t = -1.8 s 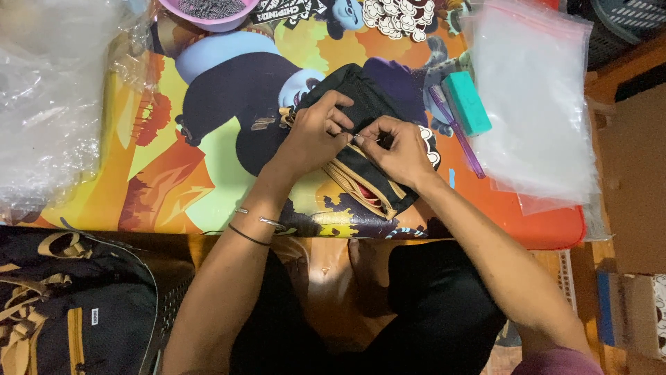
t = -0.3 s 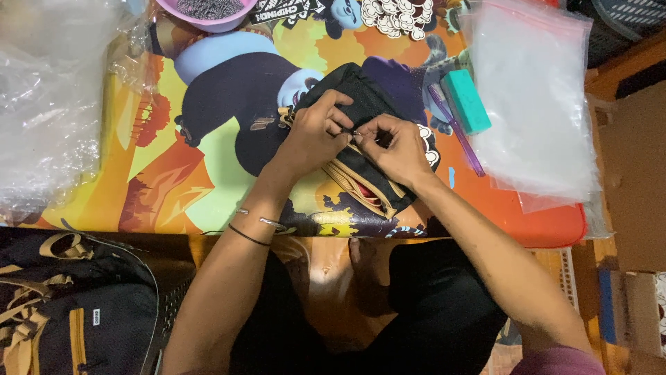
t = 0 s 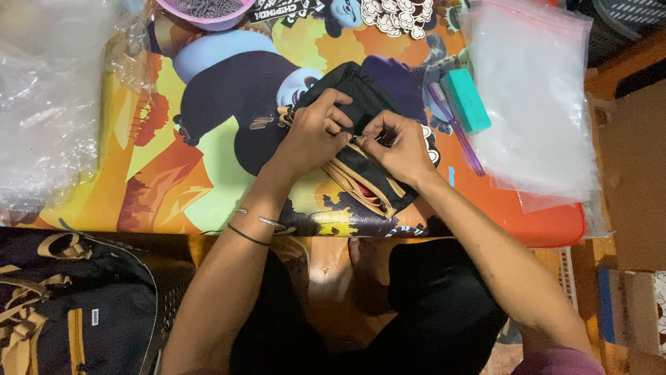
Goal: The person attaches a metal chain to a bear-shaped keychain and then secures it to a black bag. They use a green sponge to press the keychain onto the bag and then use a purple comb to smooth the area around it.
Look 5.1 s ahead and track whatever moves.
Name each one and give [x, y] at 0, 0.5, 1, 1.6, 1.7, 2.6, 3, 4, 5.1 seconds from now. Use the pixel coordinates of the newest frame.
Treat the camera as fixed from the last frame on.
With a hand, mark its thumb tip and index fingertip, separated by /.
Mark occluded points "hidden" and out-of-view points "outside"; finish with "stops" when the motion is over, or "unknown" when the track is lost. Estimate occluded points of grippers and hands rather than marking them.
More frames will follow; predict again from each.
left hand: [344, 138]/[350, 102] [342, 137]/[350, 103] [343, 138]/[352, 103] [343, 138]/[350, 102] [343, 137]/[350, 102] [343, 137]/[350, 104] [343, 137]/[352, 111] [359, 141]/[359, 140] [353, 140]/[359, 140]

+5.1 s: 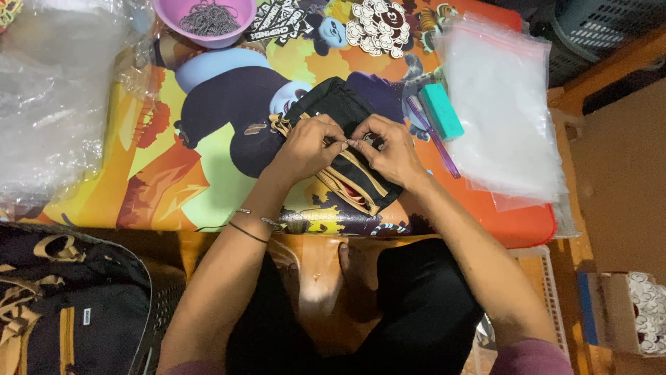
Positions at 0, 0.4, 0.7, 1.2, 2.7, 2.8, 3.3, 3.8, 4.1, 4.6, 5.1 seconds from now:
black bag with tan zippers: [342, 142] [338, 145] [339, 144] [340, 144] [358, 129] [359, 128] [361, 124] [362, 121] stops
bear-shaped keychain tag: hidden hidden hidden hidden [407, 120] [409, 118] [406, 120] [405, 114] [397, 107] stops
small metal ball chain: [349, 142] [346, 142] [344, 141] [343, 141] [365, 126] [364, 127] [362, 125] [363, 117] [355, 115] [353, 118] [353, 120]
left hand: [338, 144]/[344, 144] [339, 144]/[341, 145] [337, 143]/[339, 142] [334, 141]/[336, 142] [348, 127]/[352, 129] [350, 124]/[355, 126] [348, 117]/[353, 114] [350, 125]/[357, 119] [341, 123]/[347, 115] stops
right hand: [354, 140]/[355, 139] [350, 144]/[350, 140] [348, 142]/[346, 140] [346, 143]/[345, 137] [369, 128]/[368, 127] [370, 128]/[369, 128] [368, 128]/[368, 128] [368, 120]/[368, 119] [359, 115]/[361, 118] [359, 120]/[359, 121] [360, 121]/[360, 124]

